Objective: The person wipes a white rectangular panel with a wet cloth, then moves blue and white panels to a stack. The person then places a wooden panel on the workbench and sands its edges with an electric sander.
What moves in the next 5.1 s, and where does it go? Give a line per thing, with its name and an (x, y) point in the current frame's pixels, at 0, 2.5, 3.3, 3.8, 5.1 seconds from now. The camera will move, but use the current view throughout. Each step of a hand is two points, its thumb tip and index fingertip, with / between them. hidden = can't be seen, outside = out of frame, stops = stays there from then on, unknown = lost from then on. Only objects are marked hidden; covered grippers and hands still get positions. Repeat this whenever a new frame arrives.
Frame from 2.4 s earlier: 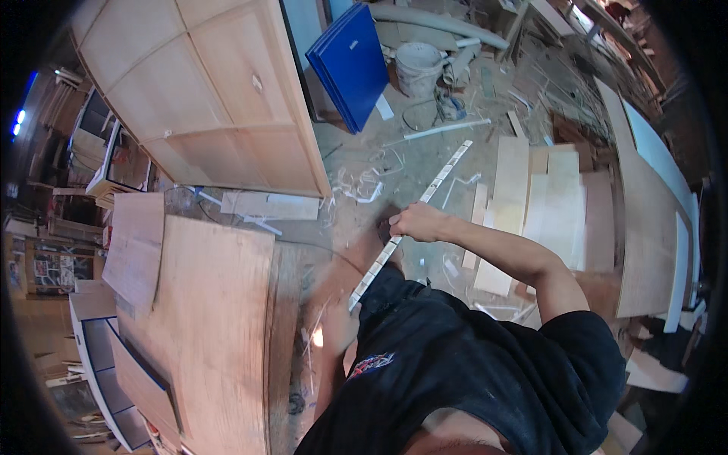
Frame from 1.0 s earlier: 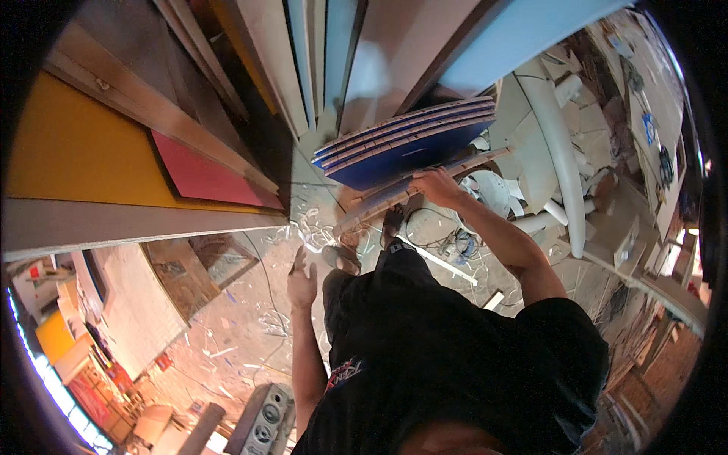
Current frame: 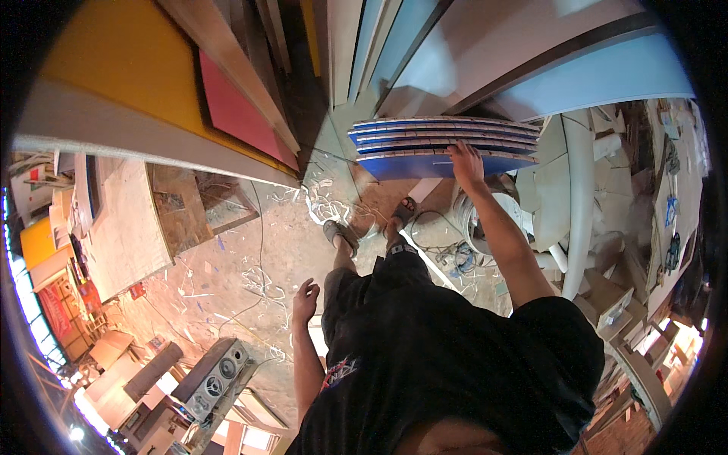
left hand: (318, 286)/(312, 279) (159, 336)/(161, 334) (94, 360)/(90, 354) (97, 372)/(95, 370) (71, 334)/(67, 334)
right hand: (455, 157)/(450, 147) (129, 390)/(140, 401) (124, 341)/(129, 342) (138, 299)/(139, 296) (96, 315)/(97, 314)

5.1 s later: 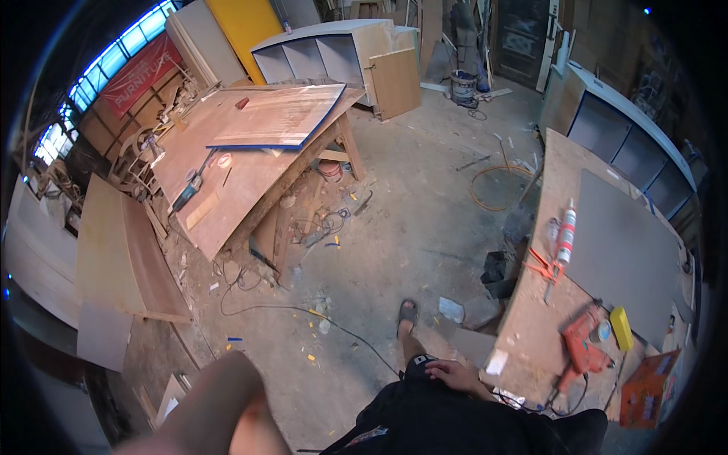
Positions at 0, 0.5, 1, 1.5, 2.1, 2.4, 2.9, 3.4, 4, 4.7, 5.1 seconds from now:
striped wooden panel with hinges: (396, 83) (396, 83) (396, 83) (396, 83) (396, 83) (396, 83) (381, 85) (390, 88) (393, 90) (406, 97) (426, 125)
left hand: (306, 426)/(191, 331) (361, 236)/(354, 233) (406, 116)/(405, 116) (385, 116)/(381, 120) (373, 103)/(369, 107) (369, 75)/(365, 78) (433, 97)/(434, 100) (397, 79)/(396, 85) (433, 94)/(435, 100) (411, 77)/(412, 81) (438, 93)/(437, 93)
right hand: (425, 372)/(419, 369) (406, 164)/(403, 162) (436, 164)/(439, 170) (449, 123)/(453, 128) (404, 65)/(403, 66) (392, 62)/(390, 61) (381, 65)/(380, 65) (389, 67)/(388, 67) (395, 68)/(393, 71) (411, 70)/(410, 75) (425, 91)/(426, 95)

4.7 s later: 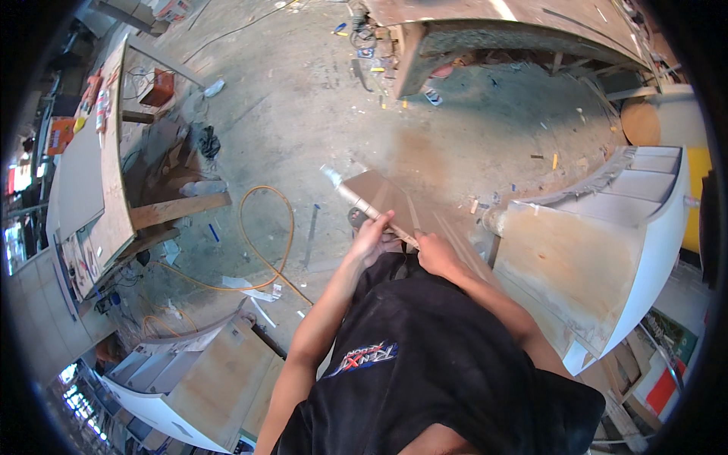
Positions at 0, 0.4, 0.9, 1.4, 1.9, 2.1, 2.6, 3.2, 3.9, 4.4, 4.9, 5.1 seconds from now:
striped wooden panel with hinges: (419, 221) (322, 175) (245, 113) (233, 45) outside outside outside outside outside hidden hidden hidden
left hand: (392, 214)/(397, 219) (274, 185)/(281, 186) (194, 110)/(201, 110) (189, 28)/(196, 30) (177, 16)/(178, 22) (171, 31)/(170, 36) outside outside unknown
right hand: (425, 249)/(418, 237) (320, 187)/(315, 183) (237, 102)/(229, 104) (212, 25)/(210, 28) outside outside outside outside outside outside unknown

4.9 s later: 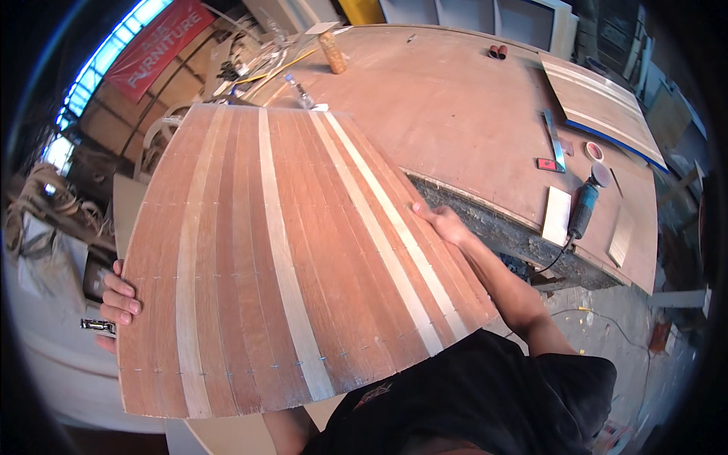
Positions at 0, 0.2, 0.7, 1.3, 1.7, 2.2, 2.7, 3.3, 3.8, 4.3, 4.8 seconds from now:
striped wooden panel with hinges: (298, 250) (324, 192) (383, 140) (412, 116) (433, 136) (421, 128) (425, 136) (444, 140) (435, 139) (429, 133) (429, 133)
blue and black electric sander: (586, 204) (586, 204) (586, 204) (586, 204) (586, 204) (586, 204) (586, 204) (586, 204) (593, 207) (549, 259) (427, 200)
left hand: (103, 341)/(129, 322) (129, 243)/(158, 233) (244, 124)/(263, 127) (301, 115)/(316, 113) (331, 181)/(346, 179) (350, 174)/(342, 158) (407, 219)/(422, 196) (411, 202)/(409, 199) (396, 195)/(400, 203) (411, 201)/(416, 210) (388, 253)/(419, 239)
right hand: (414, 205)/(418, 225) (435, 173)/(437, 195) (474, 171)/(479, 194) (490, 148)/(492, 172) (499, 170)/(510, 182) (399, 223)/(419, 205) (405, 231)/(414, 229) (521, 243)/(528, 242) (582, 212)/(592, 217) (558, 258)/(556, 250) (419, 198)/(441, 199)

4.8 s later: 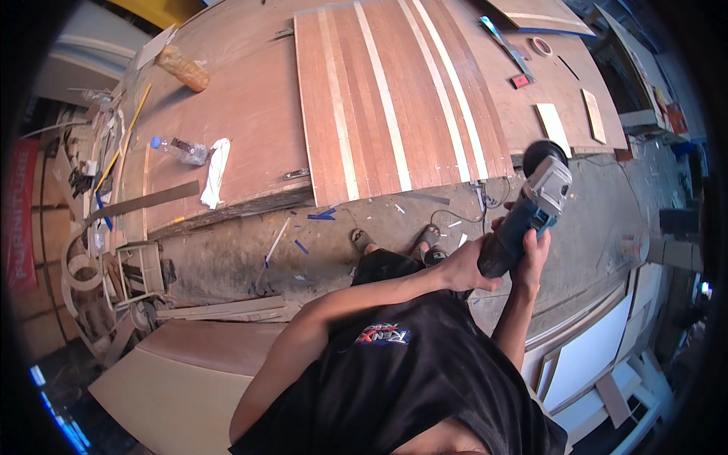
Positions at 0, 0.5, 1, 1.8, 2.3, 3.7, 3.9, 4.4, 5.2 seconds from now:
blue and black electric sander: (526, 218) (507, 220) (477, 218) (333, 222) (374, 215) (486, 206) (434, 213) (503, 203) (483, 203)
left hand: (500, 283)/(499, 242) (486, 278)/(473, 243) (457, 278)/(447, 246) (299, 175)/(301, 181) (297, 175)/(301, 181) (289, 178)/(292, 186) (287, 179)/(290, 185) (284, 175)/(287, 182) (277, 177)/(281, 183)
right hand: (533, 227)/(522, 201) (531, 222)/(504, 210) (485, 217)/(479, 214) (333, 249)/(358, 233) (368, 234)/(391, 222) (465, 213)/(479, 212) (423, 231)/(441, 218) (489, 210)/(502, 209) (470, 219)/(486, 211)

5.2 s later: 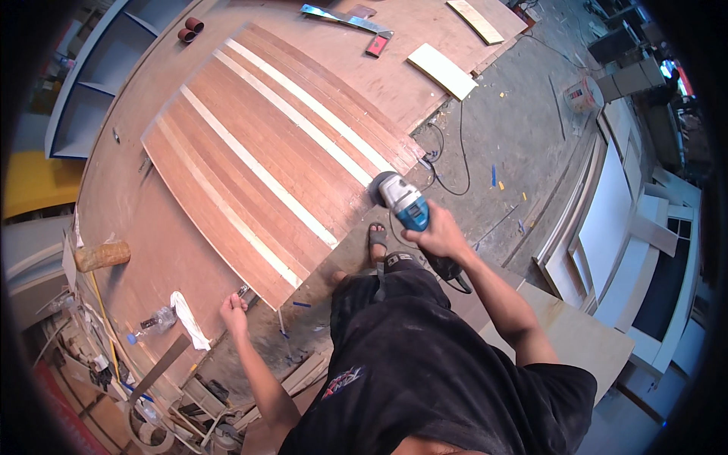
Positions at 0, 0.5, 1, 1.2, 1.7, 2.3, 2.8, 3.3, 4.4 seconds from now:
blue and black electric sander: (412, 214) (420, 205) (403, 208) (428, 182) (429, 168) (443, 180) (332, 271) (339, 276) (318, 278)
left hand: (234, 293)/(241, 294) (234, 295)/(239, 295) (233, 294)/(241, 295) (232, 294)/(240, 296) (234, 293)/(240, 292) (242, 285)/(249, 290) (247, 280)/(253, 284) stops
right hand: (410, 232)/(422, 208) (416, 222)/(428, 201) (405, 226)/(416, 201) (419, 198)/(430, 177) (418, 183)/(429, 169) (430, 192)/(440, 179) (328, 291)/(339, 263) (331, 294)/(343, 271) (314, 297)/(327, 272)

